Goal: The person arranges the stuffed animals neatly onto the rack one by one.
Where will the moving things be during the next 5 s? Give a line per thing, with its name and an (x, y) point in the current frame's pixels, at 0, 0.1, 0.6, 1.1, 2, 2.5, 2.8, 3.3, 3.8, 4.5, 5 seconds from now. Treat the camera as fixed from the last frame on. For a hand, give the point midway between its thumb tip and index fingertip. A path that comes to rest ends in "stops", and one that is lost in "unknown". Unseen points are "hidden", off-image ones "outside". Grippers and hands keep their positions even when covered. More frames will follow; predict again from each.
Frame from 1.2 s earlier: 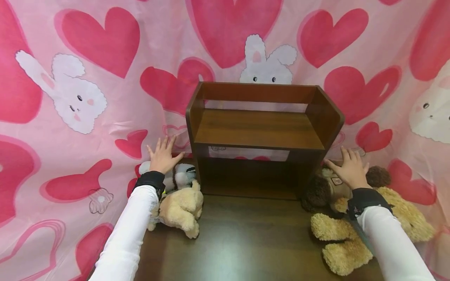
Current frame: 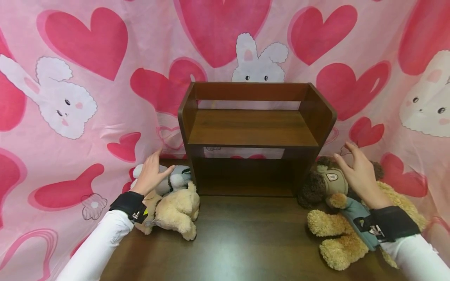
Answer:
left hand: (165, 159) (165, 160) (165, 171) (165, 179) (166, 194) (163, 203) (160, 206) (154, 206) (149, 210) (150, 221) (152, 219)
right hand: (345, 148) (344, 149) (336, 142) (330, 135) (322, 132) (318, 134) stops

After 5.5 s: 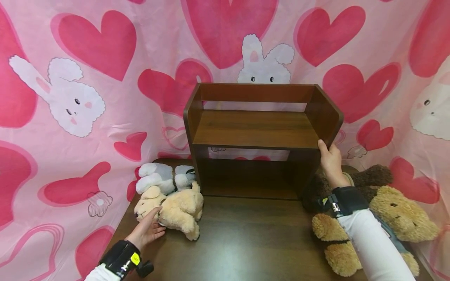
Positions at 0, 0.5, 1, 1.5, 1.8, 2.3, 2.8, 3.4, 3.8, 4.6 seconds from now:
cream plush puppy: (173, 210) (173, 210) (173, 210) (173, 210) (173, 210) (172, 211) (169, 211) (171, 205) (175, 203) (179, 198)
left hand: (156, 217) (159, 216) (160, 211) (160, 211) (157, 210) (162, 207) (160, 201) (157, 197) (162, 195) (168, 194)

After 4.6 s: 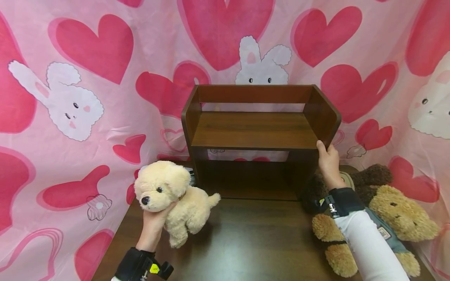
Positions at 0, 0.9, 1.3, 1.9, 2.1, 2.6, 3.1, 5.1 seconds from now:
cream plush puppy: (177, 200) (180, 192) (181, 189) (183, 182) (183, 179) (183, 174) (182, 167) (189, 133)
left hand: (167, 196) (173, 188) (174, 184) (176, 177) (178, 174) (177, 170) (177, 164) (185, 130)

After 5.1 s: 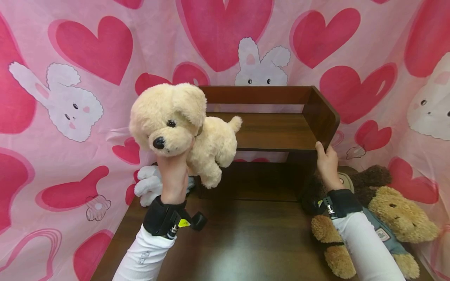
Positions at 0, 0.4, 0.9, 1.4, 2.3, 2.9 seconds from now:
cream plush puppy: (188, 133) (192, 128) (198, 120) (203, 115) (207, 110) (210, 106)
left hand: (183, 131) (188, 125) (197, 119) (203, 111) (210, 104) (207, 97)

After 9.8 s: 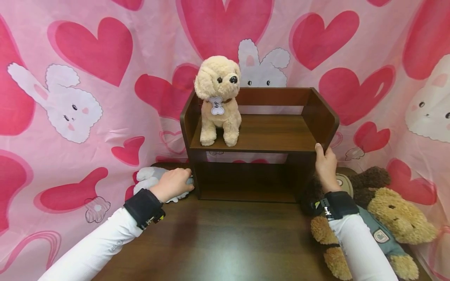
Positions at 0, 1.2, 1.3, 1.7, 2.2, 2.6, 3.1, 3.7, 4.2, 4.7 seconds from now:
left hand: (188, 186) (181, 181) (180, 181) (178, 178) (177, 177) (176, 179) (175, 180) (174, 180) (170, 182) (171, 183)

